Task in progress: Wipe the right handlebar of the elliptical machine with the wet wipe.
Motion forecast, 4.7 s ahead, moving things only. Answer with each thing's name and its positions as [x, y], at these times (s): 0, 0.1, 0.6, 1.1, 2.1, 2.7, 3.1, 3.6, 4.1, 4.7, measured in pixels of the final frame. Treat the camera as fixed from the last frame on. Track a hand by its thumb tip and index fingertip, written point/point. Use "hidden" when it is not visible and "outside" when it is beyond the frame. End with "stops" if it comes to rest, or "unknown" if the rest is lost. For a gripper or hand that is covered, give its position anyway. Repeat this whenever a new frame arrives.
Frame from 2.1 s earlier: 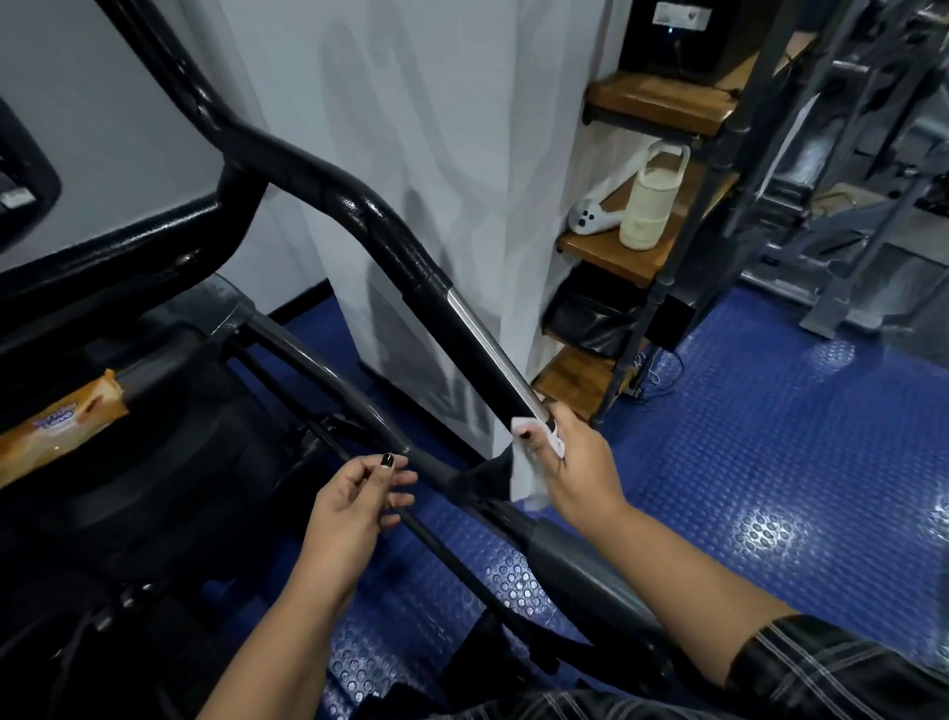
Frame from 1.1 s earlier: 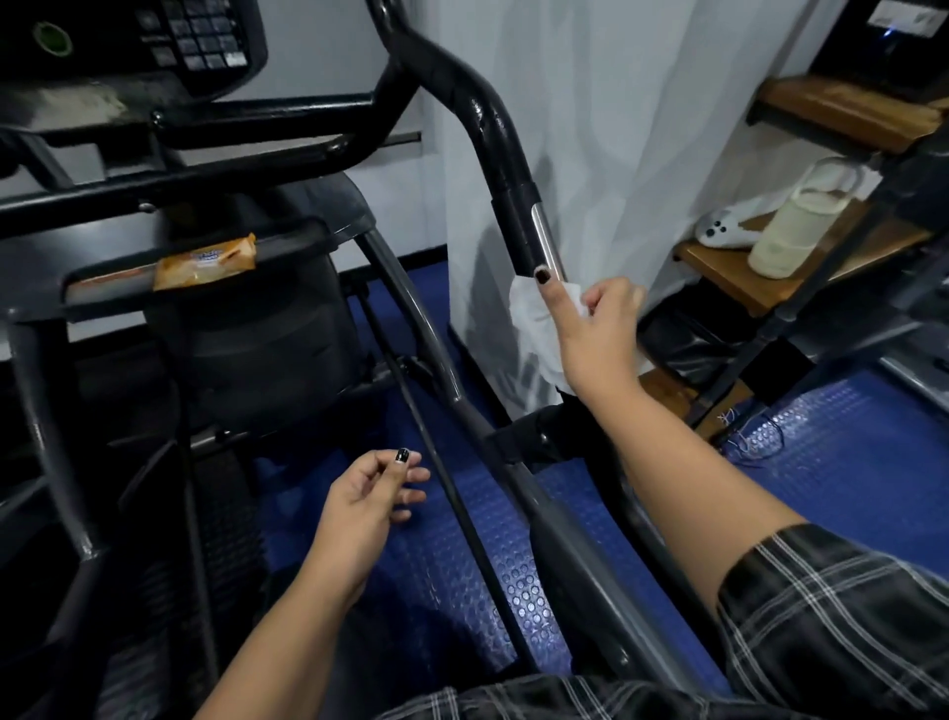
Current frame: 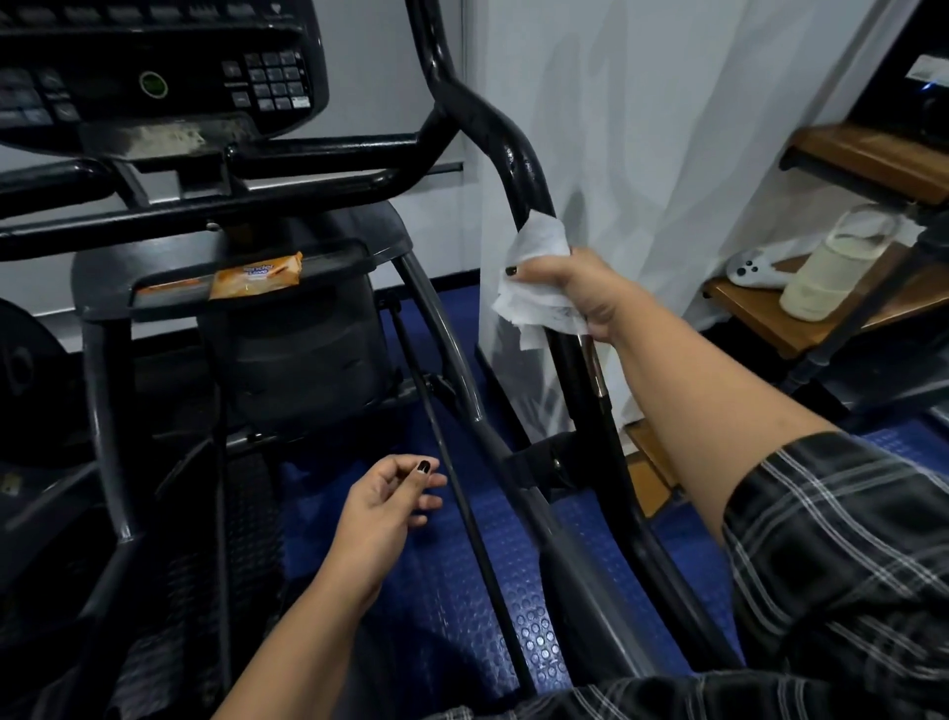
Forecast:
white wet wipe: [535, 285] [534, 285] [568, 378] [547, 303] [555, 316] [575, 389] [574, 410] [576, 395] [567, 389] [525, 231]
left hand: [422, 466]/[434, 465] [424, 466]/[436, 465] [435, 416]/[448, 415] [447, 376]/[458, 377] [462, 497]/[480, 489] [449, 522]/[470, 509] [455, 489]/[474, 476] [448, 445]/[466, 434] [446, 437]/[462, 427] [435, 449]/[450, 436]
right hand: [511, 278]/[517, 278] [503, 262]/[514, 277] [549, 396]/[561, 387] [539, 320]/[560, 297] [539, 347]/[544, 338] [563, 420]/[588, 389] [560, 424]/[568, 407] [563, 414]/[583, 396] [556, 397]/[592, 360] [502, 253]/[517, 239]

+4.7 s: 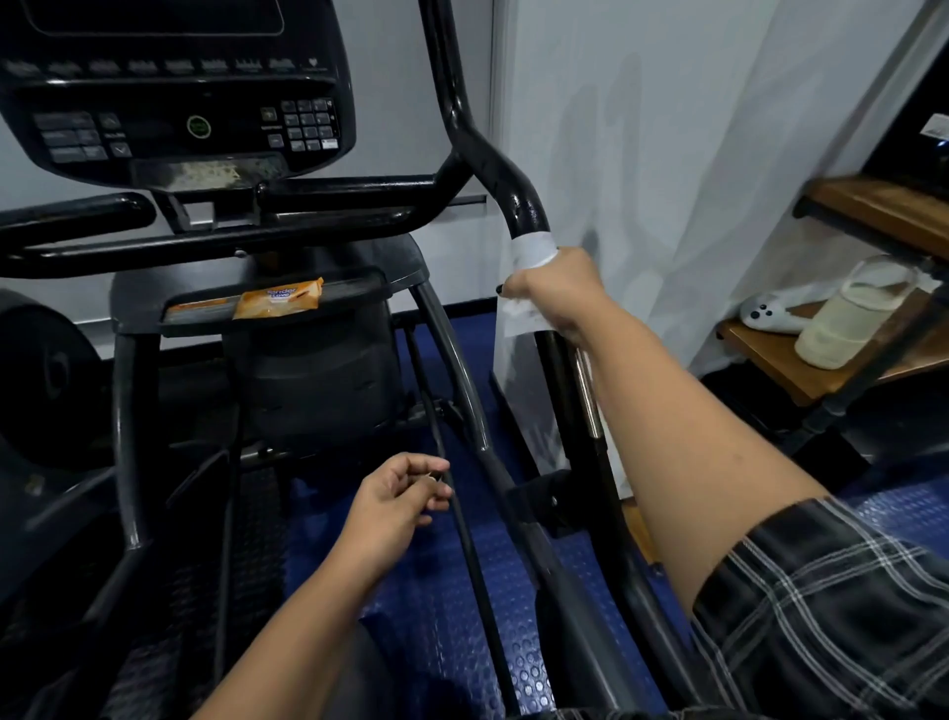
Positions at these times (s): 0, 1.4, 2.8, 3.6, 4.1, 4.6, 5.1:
white wet wipe: [528, 272] [492, 268] [487, 194] [524, 257] [524, 255] [532, 252] [534, 246]
left hand: [430, 480]/[446, 468] [432, 437]/[446, 427] [418, 366]/[428, 355] [405, 356]/[418, 345] [398, 361]/[411, 353] [403, 368]/[416, 360] [414, 362]/[428, 352]
right hand: [505, 293]/[521, 279] [493, 300]/[545, 177] [481, 204]/[500, 208] [508, 284]/[539, 279] [511, 257]/[538, 254] [516, 262]/[541, 250] [523, 263]/[540, 246]

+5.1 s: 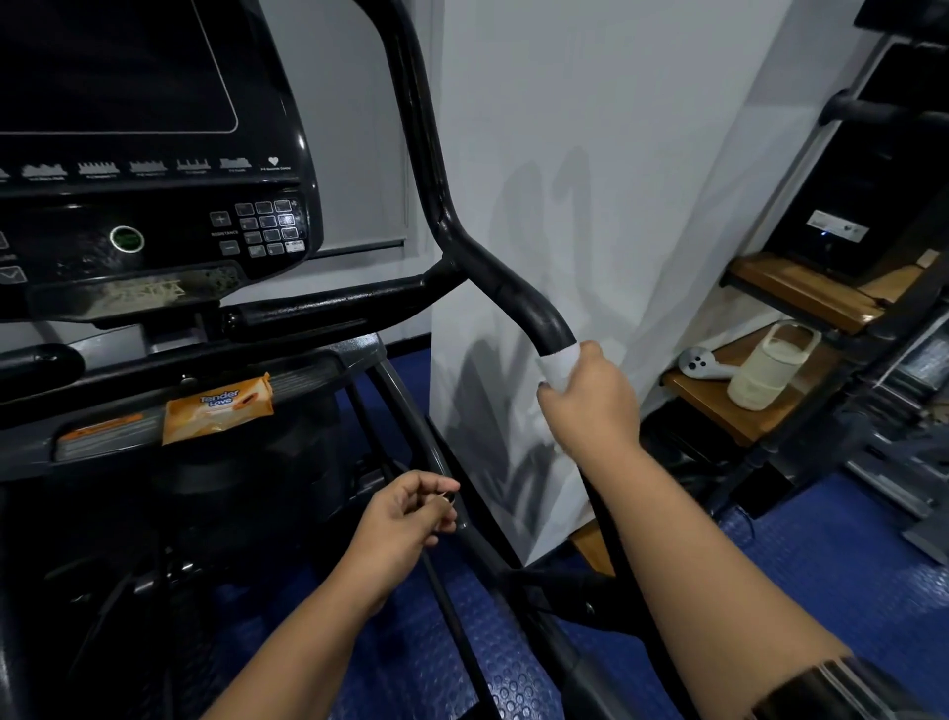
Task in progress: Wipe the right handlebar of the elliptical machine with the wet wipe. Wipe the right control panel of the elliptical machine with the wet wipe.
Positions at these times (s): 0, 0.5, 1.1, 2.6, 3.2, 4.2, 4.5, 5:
white wet wipe: [559, 367] [553, 388] [561, 411] [523, 344] [492, 306] [531, 327] [500, 294] [467, 284]
left hand: [444, 500]/[458, 487] [438, 509]/[451, 495] [432, 509]/[446, 497] [417, 503]/[429, 490] [398, 503]/[411, 491] [368, 235]/[379, 227] [290, 201]/[292, 157] [297, 231]/[297, 160]
right hand: [549, 384]/[566, 367] [538, 389]/[547, 379] [544, 420]/[538, 413] [546, 363]/[562, 284] [487, 309]/[499, 295] [514, 333]/[558, 320] [528, 307]/[529, 283] [458, 283]/[471, 263]

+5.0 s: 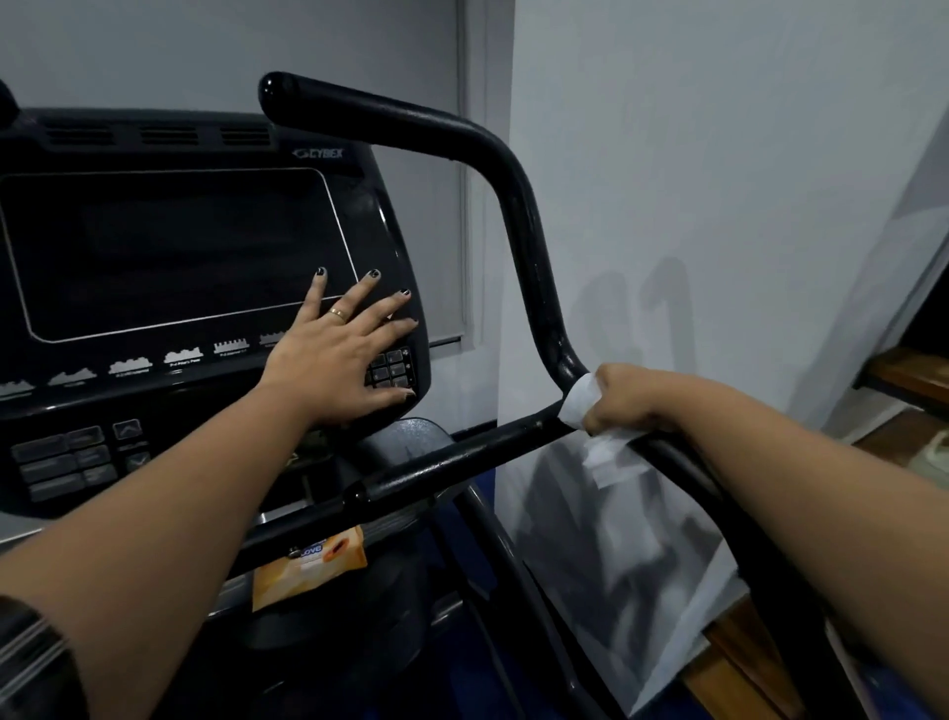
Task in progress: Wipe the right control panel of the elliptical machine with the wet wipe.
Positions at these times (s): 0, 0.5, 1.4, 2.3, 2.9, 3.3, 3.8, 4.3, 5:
white wet wipe: [596, 429] [634, 453] [728, 513] [591, 425] [676, 487] [727, 538] [734, 545] [599, 423] [549, 366]
right hand: [589, 431]/[595, 403] [623, 453]/[643, 424] [745, 576]/[764, 513] [594, 424]/[598, 407] [659, 487]/[664, 488] [732, 461]/[733, 534] [722, 579]/[755, 511] [619, 429]/[638, 411] [530, 381]/[567, 365]

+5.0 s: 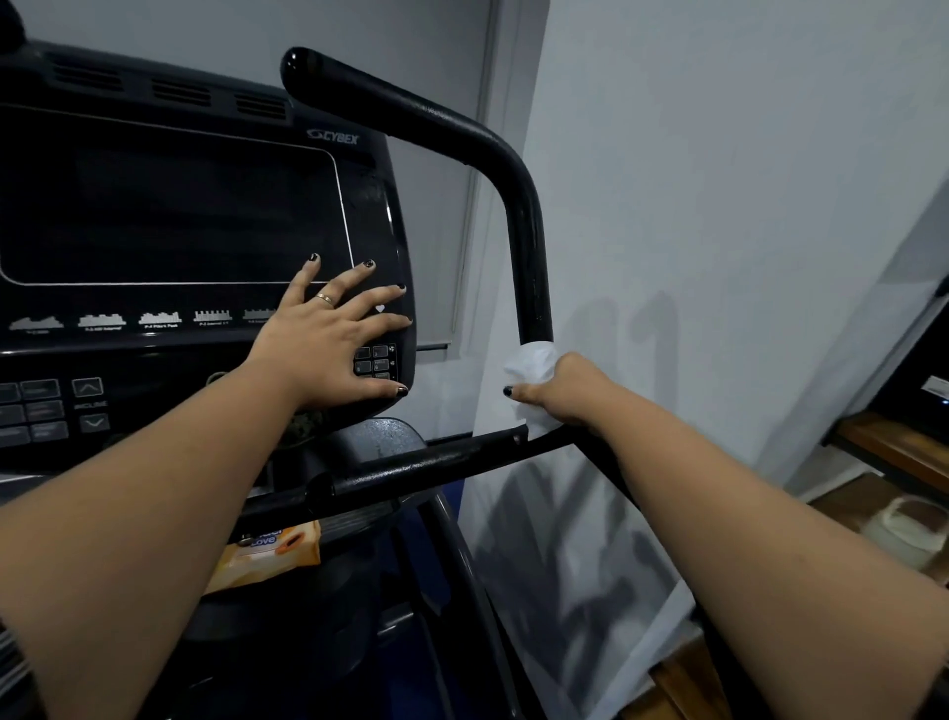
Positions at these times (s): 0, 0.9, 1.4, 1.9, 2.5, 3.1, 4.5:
white wet wipe: [534, 382] [525, 382] [533, 384] [532, 375] [534, 376] [518, 307] [528, 352]
left hand: [408, 380]/[410, 311] [408, 377]/[409, 310] [406, 380]/[409, 310] [407, 381]/[411, 309] [409, 379]/[411, 309] [412, 378]/[412, 307] [294, 311]/[307, 241]
right hand: [513, 394]/[551, 382] [547, 403]/[565, 375] [524, 417]/[542, 404] [542, 397]/[547, 392] [549, 398]/[563, 370] [505, 306]/[529, 296] [532, 380]/[565, 348]

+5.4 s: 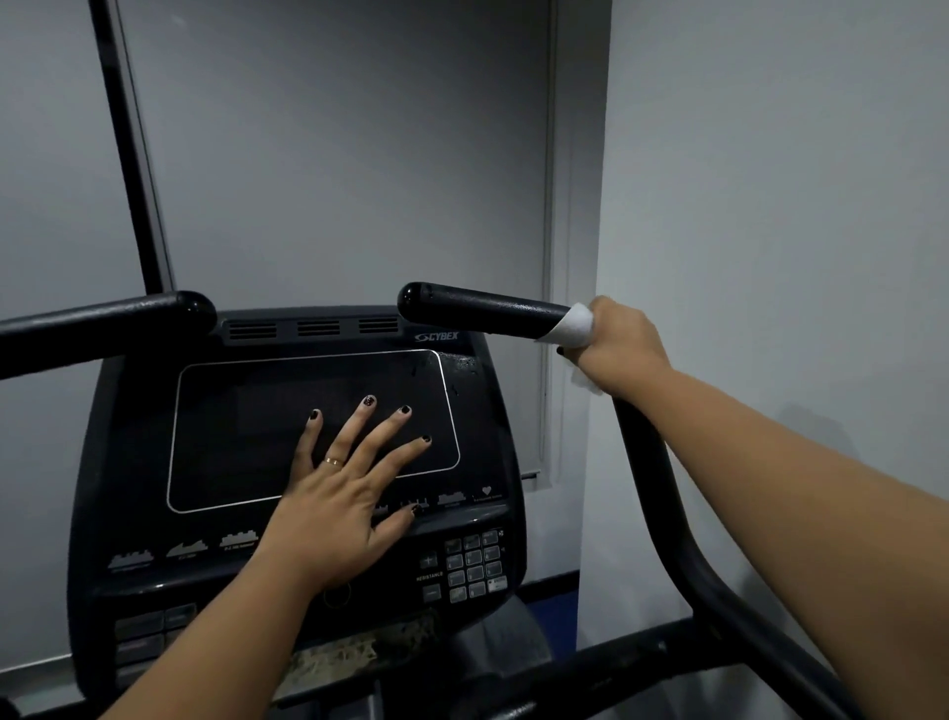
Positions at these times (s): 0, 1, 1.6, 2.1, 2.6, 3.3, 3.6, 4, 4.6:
white wet wipe: [574, 333] [663, 551] [615, 416] [517, 317] [391, 306] [585, 342] [498, 300] [385, 295] [501, 316]
right hand: [572, 346]/[586, 328] [698, 575]/[701, 568] [624, 448]/[667, 383] [539, 333]/[520, 282] [410, 300]/[416, 302] [581, 312]/[589, 331] [496, 274]/[515, 314] [385, 280]/[407, 292] [520, 318]/[529, 306]

